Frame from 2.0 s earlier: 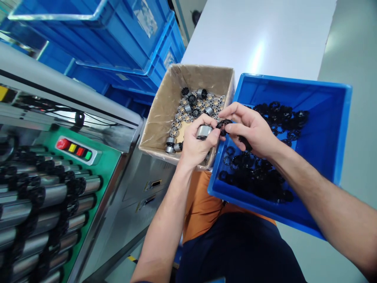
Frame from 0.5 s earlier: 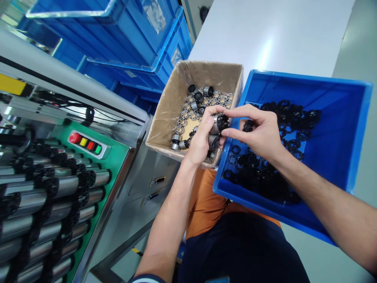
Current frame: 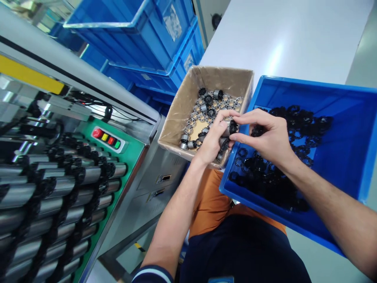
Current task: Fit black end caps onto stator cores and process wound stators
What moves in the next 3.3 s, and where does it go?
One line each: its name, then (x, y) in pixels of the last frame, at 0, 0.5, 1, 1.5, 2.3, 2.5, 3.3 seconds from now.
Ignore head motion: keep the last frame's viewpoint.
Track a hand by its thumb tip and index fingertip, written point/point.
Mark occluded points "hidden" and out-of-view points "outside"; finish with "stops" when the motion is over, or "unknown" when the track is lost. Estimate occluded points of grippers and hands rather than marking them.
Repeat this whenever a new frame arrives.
silver stator core: hidden hidden (217, 125) (220, 129) (225, 130) (225, 130) hidden
black end cap: hidden (261, 124) (239, 127) (235, 126) (231, 129) (231, 128) hidden
black end cap: (258, 130) (271, 130) (254, 127) (253, 130) (256, 134) (255, 134) (253, 126)
left hand: (233, 118)/(240, 118) (213, 127)/(207, 120) (212, 110)/(226, 117) (216, 106)/(228, 124) (226, 114)/(234, 126) (226, 115)/(235, 124) (220, 107)/(223, 125)
right hand: (229, 136)/(234, 123) (260, 121)/(256, 116) (234, 131)/(240, 122) (233, 136)/(239, 126) (229, 139)/(229, 121) (229, 138)/(229, 121) (249, 128)/(248, 119)

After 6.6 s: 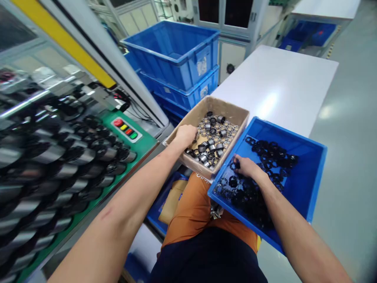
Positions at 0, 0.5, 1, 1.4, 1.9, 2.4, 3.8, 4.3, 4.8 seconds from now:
silver stator core: hidden (222, 137) (219, 144) (221, 145) (218, 144) (222, 143) (225, 143) (227, 148) (227, 149)
silver stator core: hidden hidden hidden hidden hidden (220, 153) (222, 155) (225, 159) (224, 160)
handful of black end caps: (236, 165) (241, 154) (243, 148) (242, 149) (240, 150) (243, 150) stops
left hand: (201, 136)/(198, 134) (221, 136)/(228, 134) (234, 139)/(226, 144) (235, 144)/(232, 141) (232, 138)/(226, 146) (224, 132)/(227, 139) (229, 134)/(230, 133) (228, 140)/(235, 143) (227, 140)/(237, 139)
right hand: (229, 166)/(232, 163) (235, 144)/(234, 146) (239, 145)/(239, 138) (234, 145)/(234, 141) (234, 143)/(238, 142) (234, 148)/(236, 140) (235, 143)/(238, 141) (235, 147)/(233, 145) (234, 148)/(231, 146)

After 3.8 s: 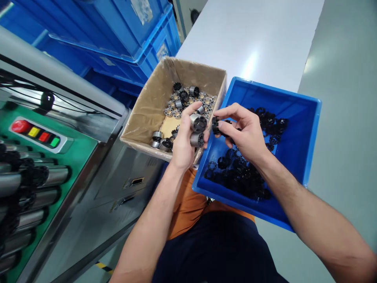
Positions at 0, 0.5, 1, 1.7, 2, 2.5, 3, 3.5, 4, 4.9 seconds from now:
silver stator core: (197, 123) (203, 129) (203, 130) (202, 130) hidden hidden hidden hidden hidden hidden
silver stator core: (197, 140) (203, 145) (202, 146) hidden hidden hidden hidden hidden hidden hidden
handful of black end caps: (224, 128) (227, 129) (227, 130) (227, 130) (230, 124) (219, 127) (221, 129) (223, 131) (216, 126) (207, 131)
silver stator core: hidden hidden hidden hidden hidden (190, 124) (198, 133) (200, 133) hidden hidden
left hand: (197, 108)/(204, 107) (199, 117)/(214, 119) (199, 117)/(216, 114) (209, 123)/(218, 118) (177, 126)/(170, 119) (188, 108)/(195, 112) (189, 111)/(210, 120) (192, 111)/(215, 123) (187, 103)/(200, 123) (198, 117)/(210, 117)
right hand: (211, 121)/(215, 117) (214, 125)/(210, 124) (213, 127)/(208, 125) (211, 128)/(207, 123) (216, 126)/(218, 113) (204, 135)/(198, 120) (206, 127)/(204, 126) (209, 129)/(201, 126) (214, 119)/(209, 117) (211, 128)/(203, 125)

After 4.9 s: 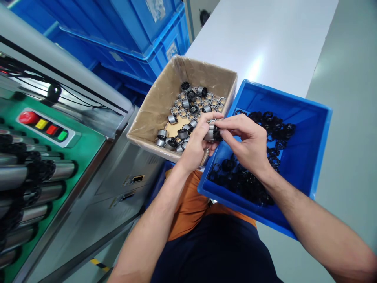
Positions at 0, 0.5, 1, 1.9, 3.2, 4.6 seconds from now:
silver stator core: (210, 133) (202, 129) hidden hidden hidden hidden
left hand: (210, 119)/(221, 119) (215, 128)/(210, 119) (186, 130)/(185, 135) (194, 104)/(194, 85) (178, 134)/(174, 123) (177, 185)/(181, 188)
right hand: (222, 130)/(214, 127) (221, 129)/(212, 116) (198, 123)/(194, 99) (198, 107)/(197, 83) (193, 109)/(198, 101) (186, 151)/(171, 138)

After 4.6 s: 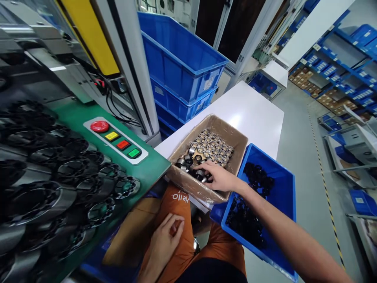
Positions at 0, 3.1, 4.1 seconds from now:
right hand: (204, 185)/(192, 170) (151, 268)/(163, 252) unknown

